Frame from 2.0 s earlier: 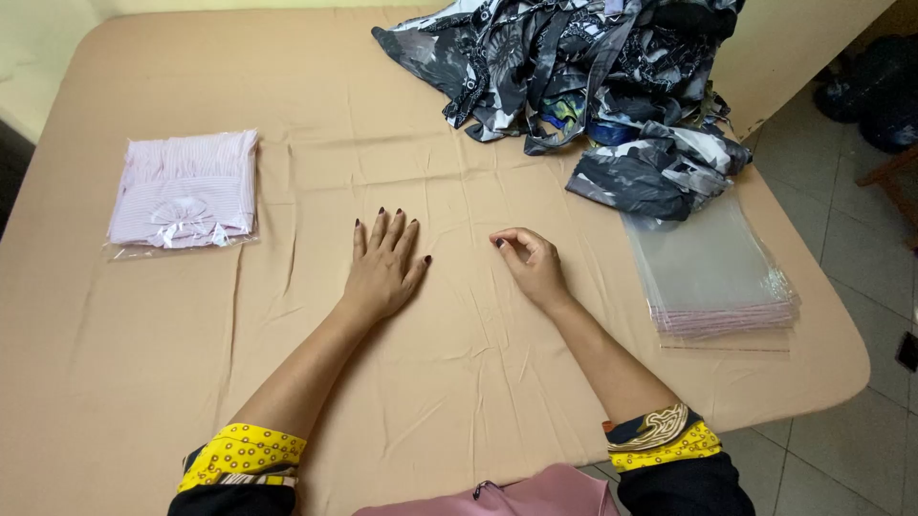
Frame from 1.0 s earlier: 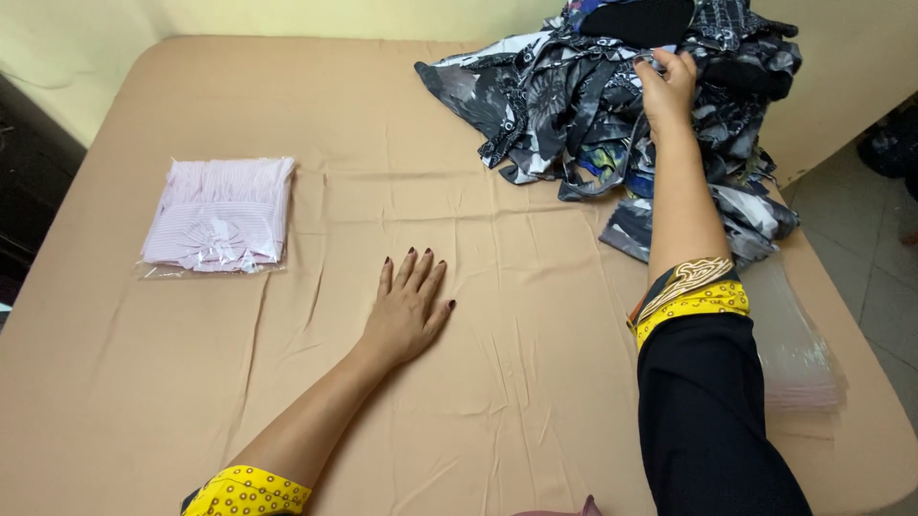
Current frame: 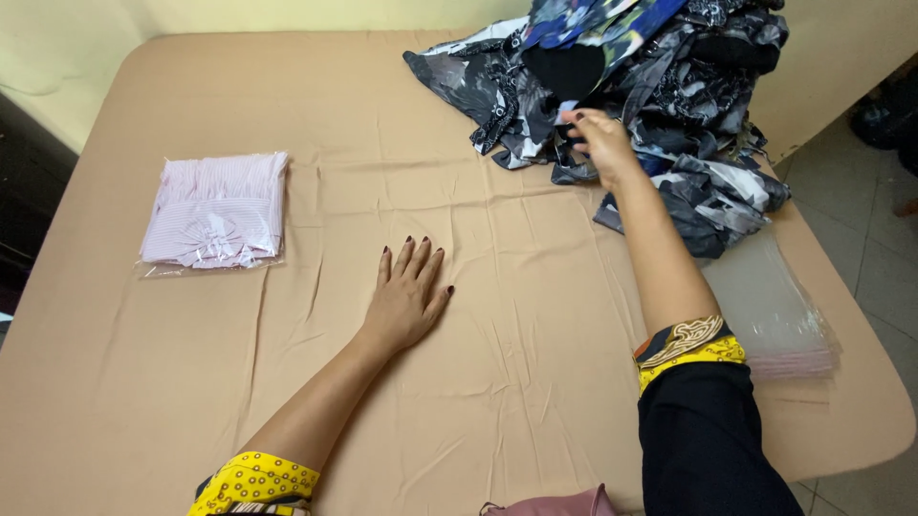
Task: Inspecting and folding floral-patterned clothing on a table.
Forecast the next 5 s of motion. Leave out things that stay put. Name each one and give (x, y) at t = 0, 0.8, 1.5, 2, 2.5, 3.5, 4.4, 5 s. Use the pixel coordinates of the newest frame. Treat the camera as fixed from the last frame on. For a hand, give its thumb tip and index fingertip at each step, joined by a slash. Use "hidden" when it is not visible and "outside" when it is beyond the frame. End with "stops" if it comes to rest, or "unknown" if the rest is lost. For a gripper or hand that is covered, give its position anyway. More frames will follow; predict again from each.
blue floral garment with black panel and straps: (591, 32) (492, 163) (493, 159) (504, 207) (499, 310) (500, 363) (498, 372) (494, 368)
left hand: (452, 288)/(442, 254) (439, 282)/(431, 255) (438, 268)/(417, 232) (393, 250)/(382, 219) (379, 252)/(364, 222) (372, 247)/(361, 221) (453, 295)/(446, 289) (432, 269)/(446, 285)
right hand: (578, 118)/(564, 114) (454, 282)/(435, 277) (525, 221)/(519, 215) (493, 312)/(484, 290) (410, 417)/(410, 406) (553, 363)/(567, 355) (457, 285)/(449, 264) (456, 279)/(449, 270)

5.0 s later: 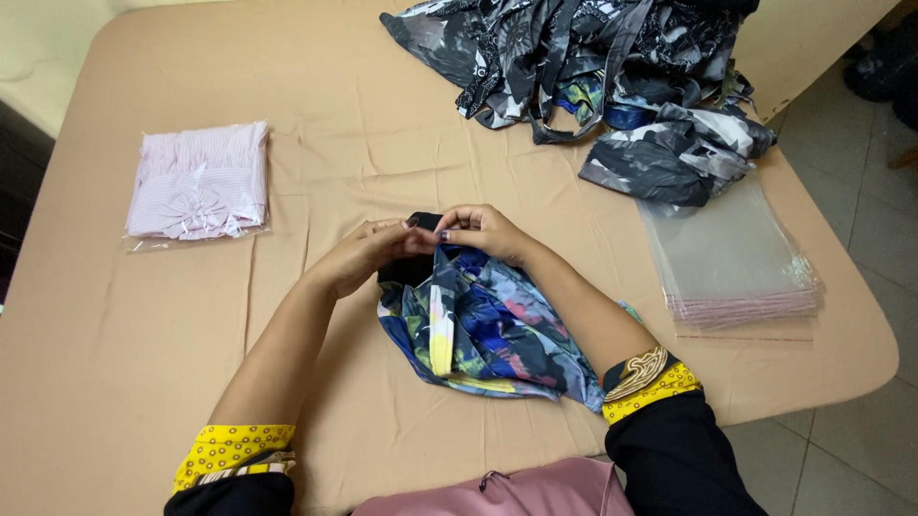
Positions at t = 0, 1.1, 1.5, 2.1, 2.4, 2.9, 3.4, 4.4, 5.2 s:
left hand: (413, 222)/(429, 238) (379, 181)/(385, 192) (457, 205)/(447, 235) (373, 216)/(382, 216) (345, 197)/(353, 183) (405, 200)/(400, 185) (409, 207)/(407, 178) (417, 207)/(409, 203) (419, 210)/(412, 211)
right hand: (440, 234)/(433, 226) (448, 217)/(439, 201) (437, 224)/(429, 207) (470, 205)/(475, 211) (446, 232)/(451, 235) (431, 202)/(423, 188) (432, 201)/(426, 192) (441, 208)/(434, 199) (437, 193)/(427, 189)

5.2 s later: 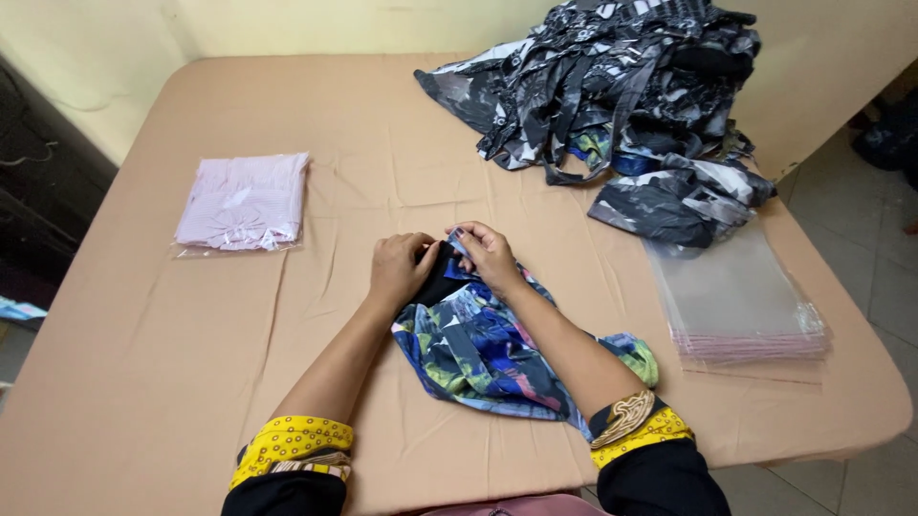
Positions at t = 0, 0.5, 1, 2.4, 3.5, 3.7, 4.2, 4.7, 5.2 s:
left hand: (440, 245)/(434, 246) (431, 241)/(431, 231) (435, 226)/(427, 211) (439, 240)/(444, 227) (445, 251)/(449, 240) (446, 252)/(448, 242) (446, 255)/(451, 238) (448, 257)/(453, 244) (453, 260)/(451, 251)
right hand: (457, 231)/(449, 226) (456, 234)/(448, 223) (447, 250)/(440, 237) (449, 241)/(448, 241) (452, 243)/(449, 231) (450, 245)/(448, 233) (455, 242)/(453, 232) (455, 240)/(455, 228) (457, 231)/(456, 219)

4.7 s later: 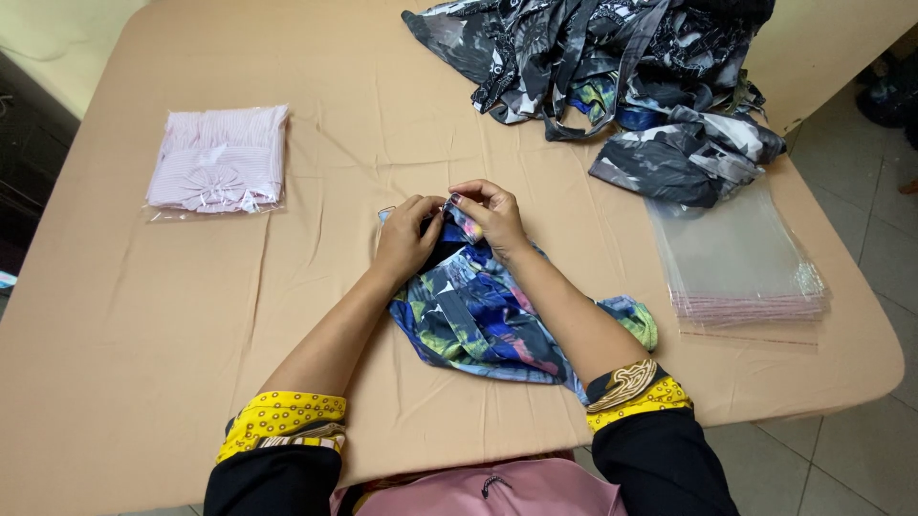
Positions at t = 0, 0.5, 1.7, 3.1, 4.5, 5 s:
left hand: (443, 217)/(448, 203) (449, 220)/(446, 210) (429, 203)/(432, 196) (431, 198)/(435, 196) (443, 207)/(437, 200) (438, 206)/(437, 197)

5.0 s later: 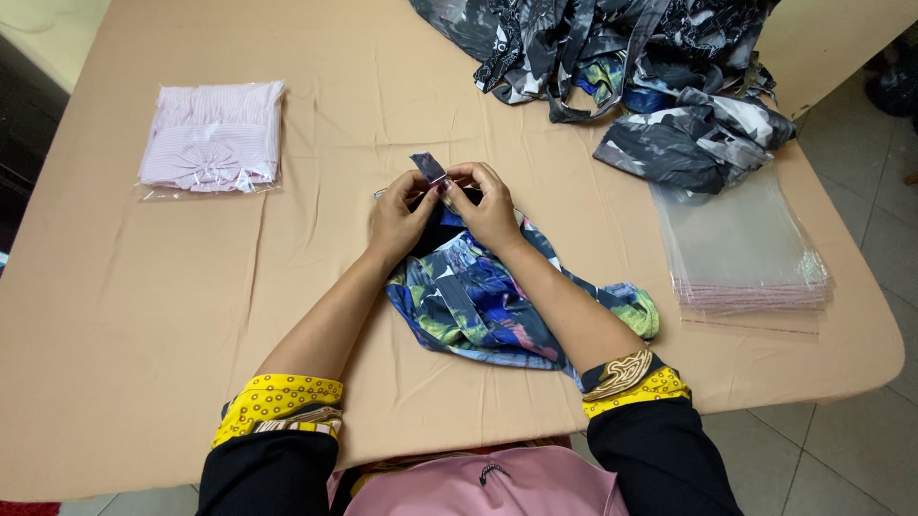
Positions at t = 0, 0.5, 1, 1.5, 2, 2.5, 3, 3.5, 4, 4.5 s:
left hand: (440, 189)/(439, 180) (441, 187)/(440, 176) (445, 196)/(440, 186) (443, 192)/(443, 177) (440, 195)/(439, 186) (439, 196)/(437, 189) (440, 199)/(436, 193) (437, 200)/(437, 191) (439, 206)/(442, 195) (438, 215)/(443, 203)
right hand: (446, 185)/(446, 173) (447, 186)/(447, 175) (439, 190)/(438, 169) (447, 182)/(444, 176) (450, 180)/(452, 189) (449, 185)/(455, 197) (453, 188)/(452, 199) (447, 190)/(451, 195) stops

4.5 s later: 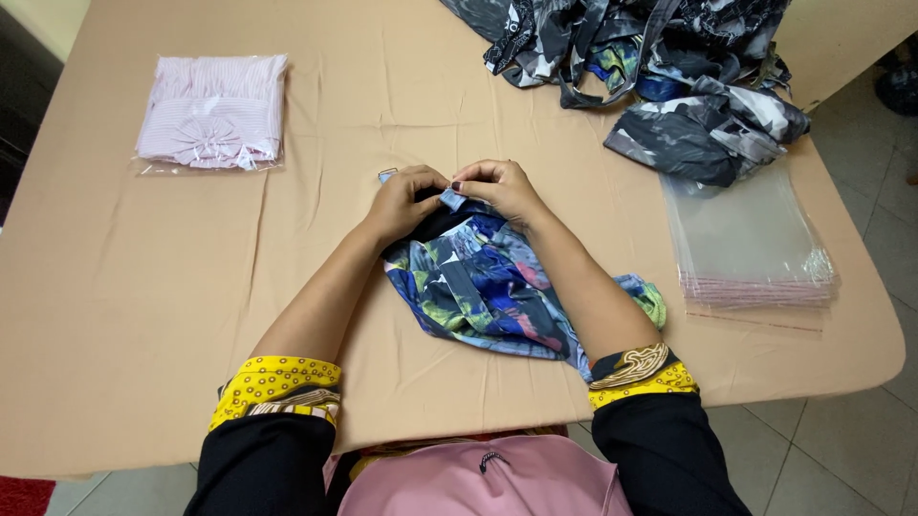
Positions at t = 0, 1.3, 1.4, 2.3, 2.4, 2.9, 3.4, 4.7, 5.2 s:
left hand: (444, 201)/(450, 189) (447, 200)/(453, 190) (448, 200)/(455, 191) (454, 200)/(455, 191) (454, 202)/(454, 193) (454, 198)/(455, 190) (456, 201)/(456, 193) (437, 172)/(453, 156) (449, 269)/(461, 262)
right hand: (452, 189)/(453, 177) (455, 183)/(454, 175) (454, 185)/(454, 176) (459, 179)/(458, 161) (462, 178)/(459, 164) (465, 173)/(465, 151) (470, 164)/(472, 145) (470, 177)/(472, 166) (472, 180)/(472, 166)

